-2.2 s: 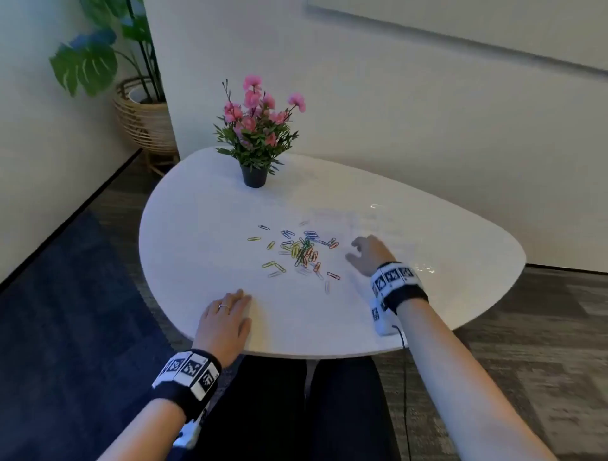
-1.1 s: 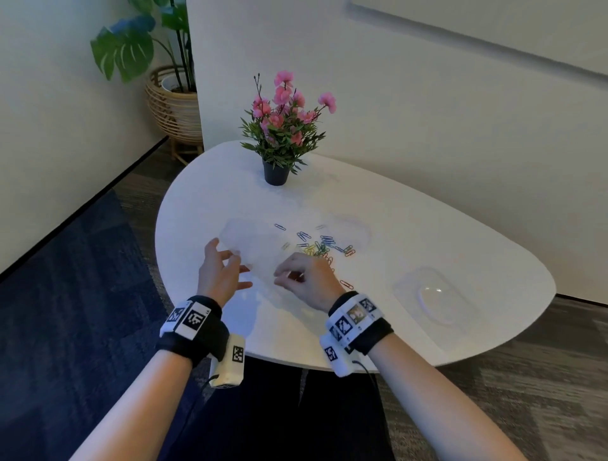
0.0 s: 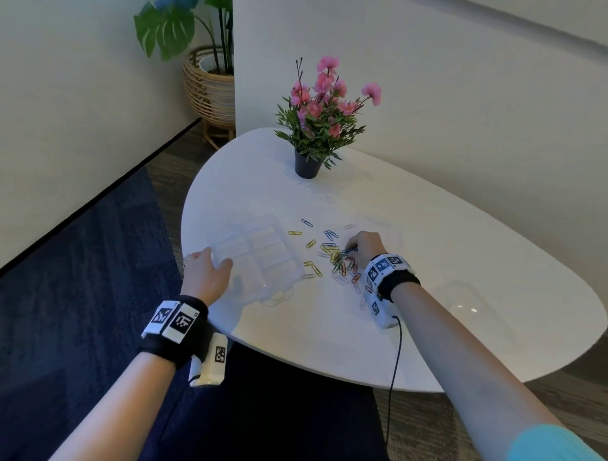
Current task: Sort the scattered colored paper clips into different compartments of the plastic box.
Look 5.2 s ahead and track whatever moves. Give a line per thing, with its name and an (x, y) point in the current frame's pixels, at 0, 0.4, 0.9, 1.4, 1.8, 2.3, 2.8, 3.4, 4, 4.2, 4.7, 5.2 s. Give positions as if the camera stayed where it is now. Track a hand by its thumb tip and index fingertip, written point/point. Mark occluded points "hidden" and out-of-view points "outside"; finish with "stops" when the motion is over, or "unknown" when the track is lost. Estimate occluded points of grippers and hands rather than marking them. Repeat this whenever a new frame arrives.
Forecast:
small bunch of green and blue paper clips: (346, 253) (369, 258) (363, 279) (362, 278) (332, 262) (289, 239) (269, 246) (224, 256) (252, 281) stops
left hand: (226, 259)/(216, 253) (270, 256)/(277, 246) (327, 262)/(336, 261) (343, 271)/(353, 262) (348, 268)/(351, 271) (281, 237)/(288, 233) (275, 250)/(277, 245) (227, 247)/(238, 252) (228, 260)/(236, 262) (226, 272)/(238, 271) (262, 271)/(274, 274) (211, 282)/(223, 275)
right hand: (350, 250)/(348, 249) (366, 247)/(360, 249) (365, 261)/(339, 262) (361, 256)/(338, 256) (371, 251)/(332, 255) (329, 252)/(314, 256) (278, 244)/(284, 251) (297, 242)/(296, 248) (342, 264)/(341, 270) (331, 294)/(337, 297) (313, 270)/(315, 273) (312, 243)/(306, 243)

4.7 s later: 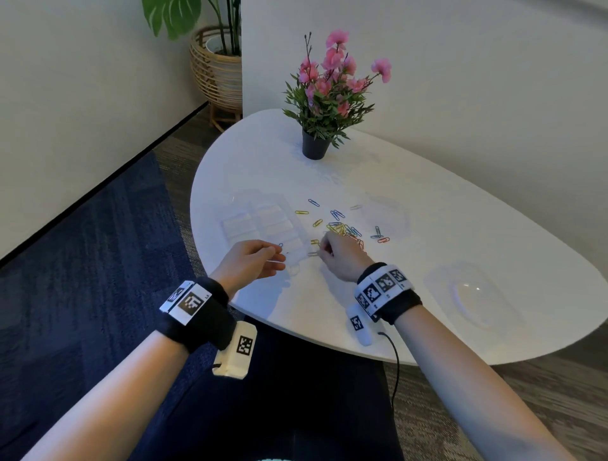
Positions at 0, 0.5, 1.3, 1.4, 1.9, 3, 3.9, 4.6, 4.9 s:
bunch of mostly yellow paper clips: (337, 228) (337, 235) (336, 245) (336, 245) (360, 244) (349, 250) stops
left hand: (270, 245)/(282, 249) (220, 255)/(231, 249) (242, 269)/(235, 259) (250, 263)/(239, 252) (271, 239)/(266, 222) (339, 242)/(341, 244) (339, 221)/(336, 233) (309, 211)/(323, 222) (306, 217)/(329, 228)
right hand: (319, 246)/(321, 250) (319, 220)/(313, 221) (340, 250)/(340, 241) (341, 249)/(339, 243) (356, 244)/(356, 239) (359, 236)/(328, 236) (361, 231)/(327, 233) (358, 234)/(327, 236) (360, 234)/(331, 237)

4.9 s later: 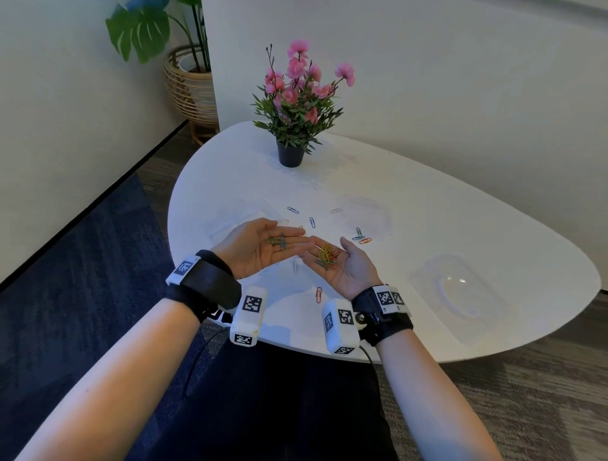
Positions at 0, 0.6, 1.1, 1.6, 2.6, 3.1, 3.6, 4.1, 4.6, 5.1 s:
bunch of mostly yellow paper clips: (325, 256) (329, 255) (328, 255) (314, 256) (263, 205) (265, 219) (266, 231) stops
bunch of green paper clips: hidden hidden hidden hidden (321, 263) (317, 261) (282, 246) (233, 225) (177, 238) (171, 223)
bunch of red paper clips: hidden hidden hidden hidden hidden (329, 254) hidden hidden hidden (258, 218)
left hand: (278, 226)/(304, 235) (238, 206)/(249, 208) (263, 224)/(269, 226) (304, 242)/(313, 233) (260, 206)/(261, 206) (293, 228)/(294, 223) (310, 259)/(321, 249) (240, 216)/(248, 222) (203, 235)/(212, 239) (199, 223)/(217, 226)
right hand: (338, 237)/(308, 243) (341, 238)/(310, 243) (338, 238)/(309, 243) (330, 235)/(296, 247) (334, 236)/(300, 249) (336, 233)/(299, 248) (329, 235)/(293, 247) (318, 254)/(311, 256) (291, 216)/(285, 223) (256, 202)/(256, 201)

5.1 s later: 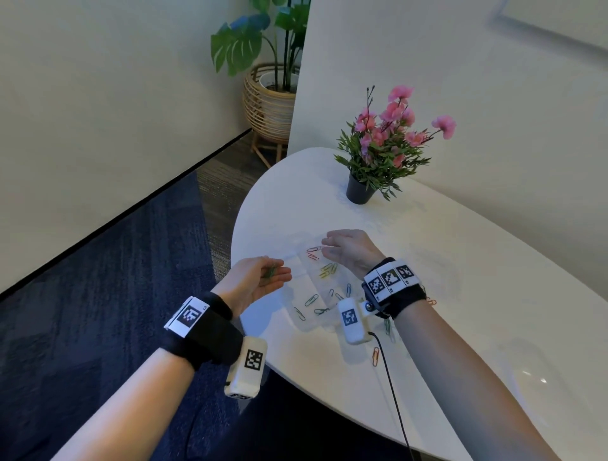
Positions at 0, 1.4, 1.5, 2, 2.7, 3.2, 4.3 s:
bunch of green paper clips: (269, 274) (320, 296) stops
few yellow paper clips: hidden hidden hidden (361, 318) (316, 316) (318, 319) (324, 323)
left hand: (271, 257)/(287, 263) (286, 302)/(278, 289) (291, 306)/(278, 290) (283, 276)/(267, 262) (323, 290)/(345, 307) (330, 299)/(346, 314) (332, 304)/(351, 318)
right hand: (328, 243)/(325, 240) (359, 304)/(350, 284) (358, 313)/(348, 293) (379, 315)/(373, 314) (374, 305)/(372, 298) (364, 309)/(365, 310) (384, 324)/(383, 323)

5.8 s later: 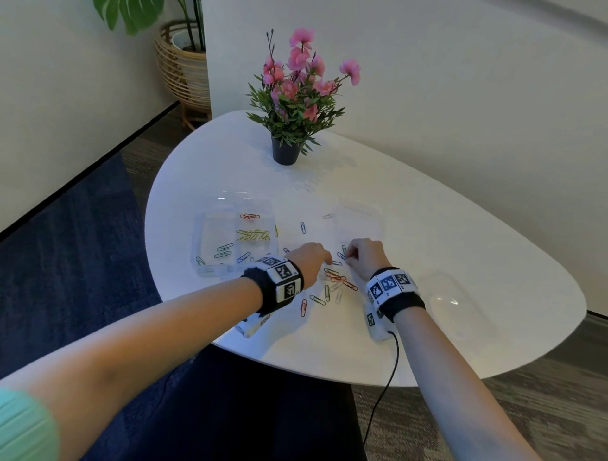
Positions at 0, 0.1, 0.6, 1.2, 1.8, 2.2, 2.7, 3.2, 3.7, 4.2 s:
bunch of blue paper clips: hidden hidden hidden (301, 241) (253, 237) (228, 244) (221, 243) (210, 243) (241, 245) (250, 257)
left hand: (309, 266)/(329, 259) (310, 264)/(330, 256) (310, 270)/(313, 257) (296, 227)/(307, 237) (249, 224)/(259, 230) (221, 231)/(233, 235) (213, 229)/(224, 233) (200, 231)/(213, 234) (234, 236)/(243, 242) (192, 255)/(211, 259)
right hand: (349, 258)/(348, 256) (349, 257)/(349, 255) (354, 245)/(351, 256) (332, 240)/(330, 237) (334, 258)/(333, 256) (311, 226)/(302, 224) (288, 254)/(298, 253) (294, 249)/(294, 250) (290, 223)/(285, 220) (289, 243)/(288, 249)

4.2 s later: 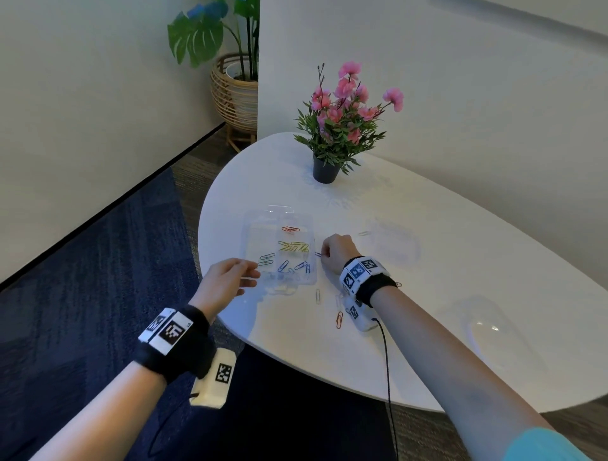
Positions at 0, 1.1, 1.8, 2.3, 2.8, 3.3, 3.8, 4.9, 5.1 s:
red paper clip: hidden hidden hidden hidden hidden (321, 288) (303, 288) (271, 226) (274, 226)
left hand: (243, 261)/(259, 266) (312, 297)/(326, 298) (333, 300)/(338, 299) (332, 300)/(336, 285) (328, 300)/(331, 293) (327, 274)/(334, 279) (305, 273)/(314, 278) (259, 218)/(262, 222) (257, 205)/(267, 207)
right hand: (327, 257)/(326, 262) (370, 302)/(366, 293) (370, 301)/(368, 299) (386, 285)/(377, 286) (393, 292)/(387, 293) (381, 302)/(395, 305) (391, 283)/(389, 298) (334, 220)/(329, 216) (359, 232)/(353, 228)

